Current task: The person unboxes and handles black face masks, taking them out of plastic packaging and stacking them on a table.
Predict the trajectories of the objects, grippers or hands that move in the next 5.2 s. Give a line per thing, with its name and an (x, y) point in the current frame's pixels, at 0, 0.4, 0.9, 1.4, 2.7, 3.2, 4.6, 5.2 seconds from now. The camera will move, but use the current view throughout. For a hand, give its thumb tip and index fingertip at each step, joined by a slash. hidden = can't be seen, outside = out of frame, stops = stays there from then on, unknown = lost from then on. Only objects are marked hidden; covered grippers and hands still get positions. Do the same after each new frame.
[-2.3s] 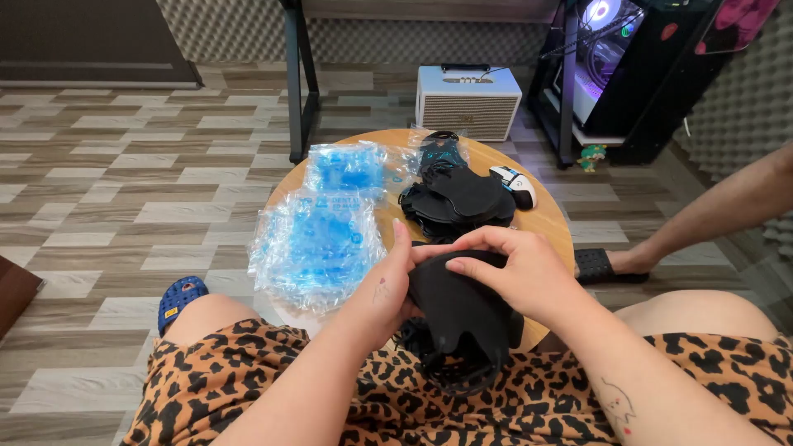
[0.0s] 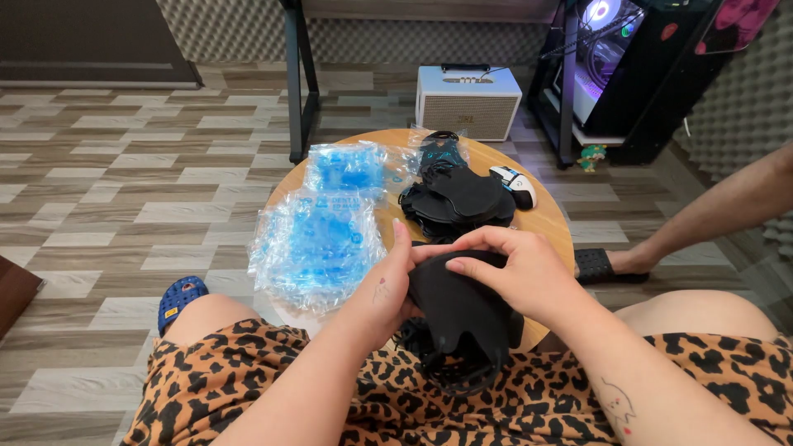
stack of black face masks: (456, 295) (456, 295) (456, 295) (460, 295) (457, 272) (448, 262) (457, 259) (459, 277)
left hand: (391, 219)/(458, 248) (391, 219)/(458, 248) (391, 219)/(458, 248) (407, 222)/(458, 252) (421, 234)/(443, 223) (425, 239)/(425, 219) (427, 235)/(435, 224) (429, 249)/(440, 236)

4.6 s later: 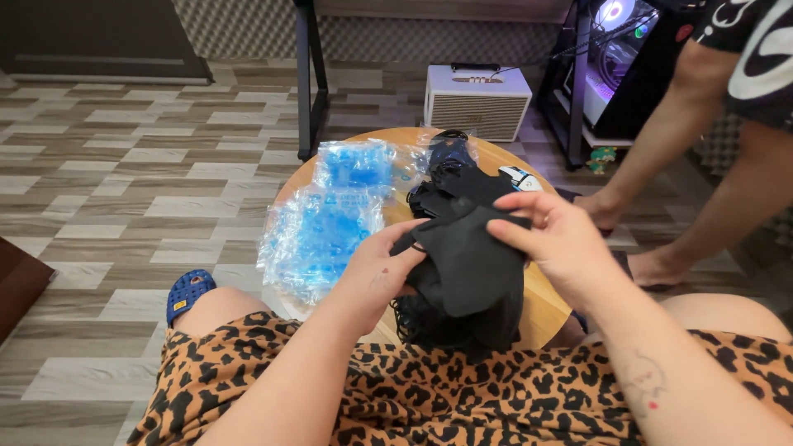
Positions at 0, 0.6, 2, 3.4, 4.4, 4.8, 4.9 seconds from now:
stack of black face masks: (463, 258) (466, 276) (463, 271) (463, 268) (453, 254) (453, 257) (461, 253)
left hand: (434, 233)/(442, 222) (436, 247)/(447, 234) (432, 232)/(449, 232) (440, 237)/(450, 217) (433, 224)/(432, 214) (446, 228)/(439, 229) (424, 230)/(415, 237)
right hand: (494, 228)/(498, 207) (500, 262)/(486, 237) (475, 256)/(474, 210) (491, 239)/(493, 220) (487, 222)/(488, 201) (464, 240)/(459, 230) (471, 235)/(471, 227)

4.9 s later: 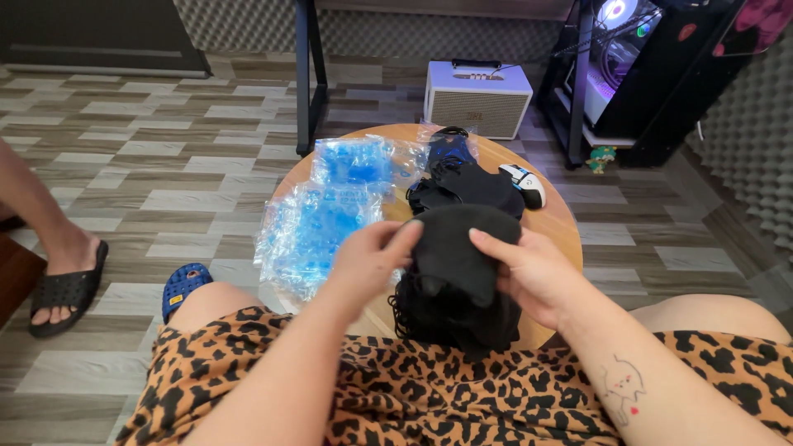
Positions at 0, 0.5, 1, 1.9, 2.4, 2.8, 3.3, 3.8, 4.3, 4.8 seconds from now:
stack of black face masks: (461, 250) (477, 238) (462, 252) (481, 251) (502, 228) (519, 219) (513, 218) (488, 238) (436, 285) (467, 262)
clear plastic bag: hidden (329, 234) (328, 226) (430, 219) (435, 210) (449, 192) (448, 211) (438, 219) (437, 228) (425, 256)
left hand: (424, 227)/(414, 234) (346, 269)/(339, 249) (352, 195)/(340, 204) (449, 261)/(467, 237) (440, 256)/(481, 259) (459, 259)/(484, 260) (461, 250)/(478, 241) (439, 242)/(439, 234) (435, 249)/(429, 255) (432, 244)/(414, 253)
right hand: (471, 233)/(471, 225) (492, 223)/(497, 217) (478, 227)/(470, 219) (508, 229)/(477, 215) (534, 209)/(484, 204) (558, 191)/(506, 190) (550, 192)/(505, 187) (518, 209)/(470, 212) (461, 265)/(445, 242) (470, 242)/(463, 229)

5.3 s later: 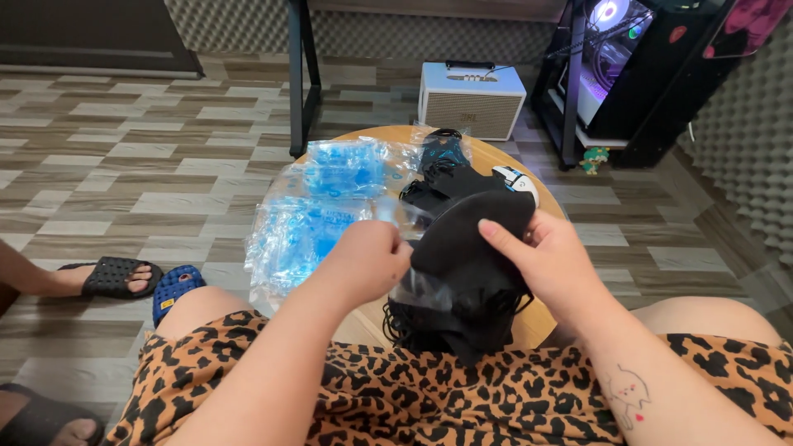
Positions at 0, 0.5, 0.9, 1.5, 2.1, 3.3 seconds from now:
stack of black face masks: (473, 245) (463, 259) (475, 261) (458, 260) (451, 190) (438, 242)
clear plastic bag: (413, 254) (404, 237) (419, 220) (419, 220) (451, 176) (438, 250)
left hand: (401, 250)/(388, 275) (422, 239)/(407, 264) (458, 242)/(439, 252) (457, 238)/(441, 246) (490, 236)/(473, 238) (414, 246)/(410, 244)
right hand: (482, 222)/(482, 217) (459, 252)/(459, 238) (457, 251)/(466, 237) (460, 242)/(453, 221) (494, 218)/(491, 201) (505, 207)/(503, 179)

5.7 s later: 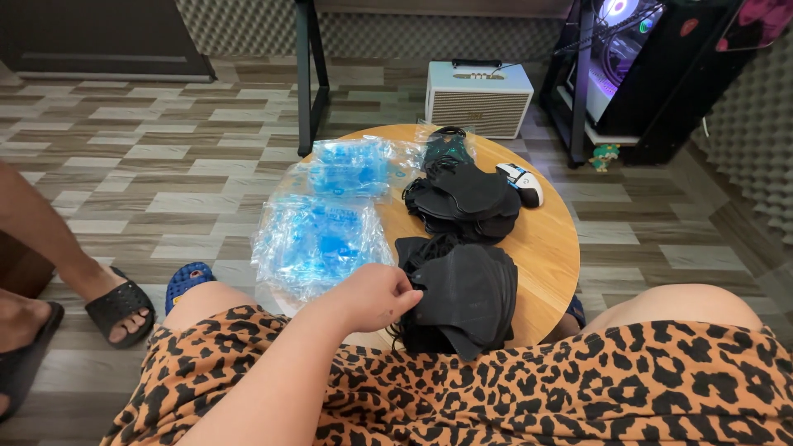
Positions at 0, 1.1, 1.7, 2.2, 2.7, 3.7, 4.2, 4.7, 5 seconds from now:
black face mask: (461, 285) (461, 285) (461, 285) (461, 285) (448, 287) (426, 265) (387, 240) (378, 233) (375, 233)
black face mask: hidden hidden hidden hidden hidden hidden (463, 288) (466, 278) (471, 263)
left hand: (417, 290)/(410, 301) (409, 286)/(402, 301) (344, 274)/(341, 289) (358, 265)/(342, 280) (389, 275)/(388, 284) (414, 230)/(416, 247) (385, 216)/(379, 235) (369, 216)/(372, 224) (365, 215)/(367, 226)

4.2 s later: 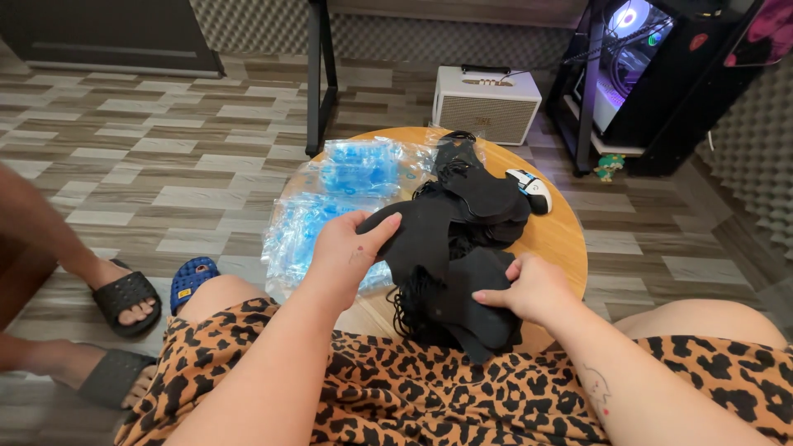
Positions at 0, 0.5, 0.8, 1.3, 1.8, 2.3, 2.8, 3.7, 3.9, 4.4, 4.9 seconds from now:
black face mask: (411, 238) (401, 231) (397, 231) (447, 271) (457, 265) (458, 262) (456, 258) (449, 255) (441, 243) (430, 238) (415, 239)
black face mask: (473, 290) (477, 281) (484, 266) (469, 275) (474, 270) (472, 266) (458, 258) (451, 255) (443, 243) (432, 238) (417, 239)
black face mask: hidden hidden hidden hidden hidden hidden hidden hidden (481, 301) (480, 289) (478, 273)
left hand: (403, 215)/(395, 235) (387, 214)/(387, 223) (383, 214)/(383, 224) (440, 209)/(456, 249) (427, 207)/(465, 247) (457, 222)/(463, 255) (444, 215)/(451, 240) (442, 225)/(445, 228) (425, 220)/(427, 223) (398, 226)/(401, 230) (402, 214)/(369, 236)
right hand: (478, 297)/(511, 280) (497, 274)/(513, 264) (504, 247)/(518, 239) (466, 243)/(469, 226) (472, 236)/(477, 224) (471, 235)/(478, 224) (490, 230)/(487, 217) (501, 207)/(489, 219) (486, 252)/(511, 250) (485, 316)/(517, 284) (496, 273)/(508, 268)

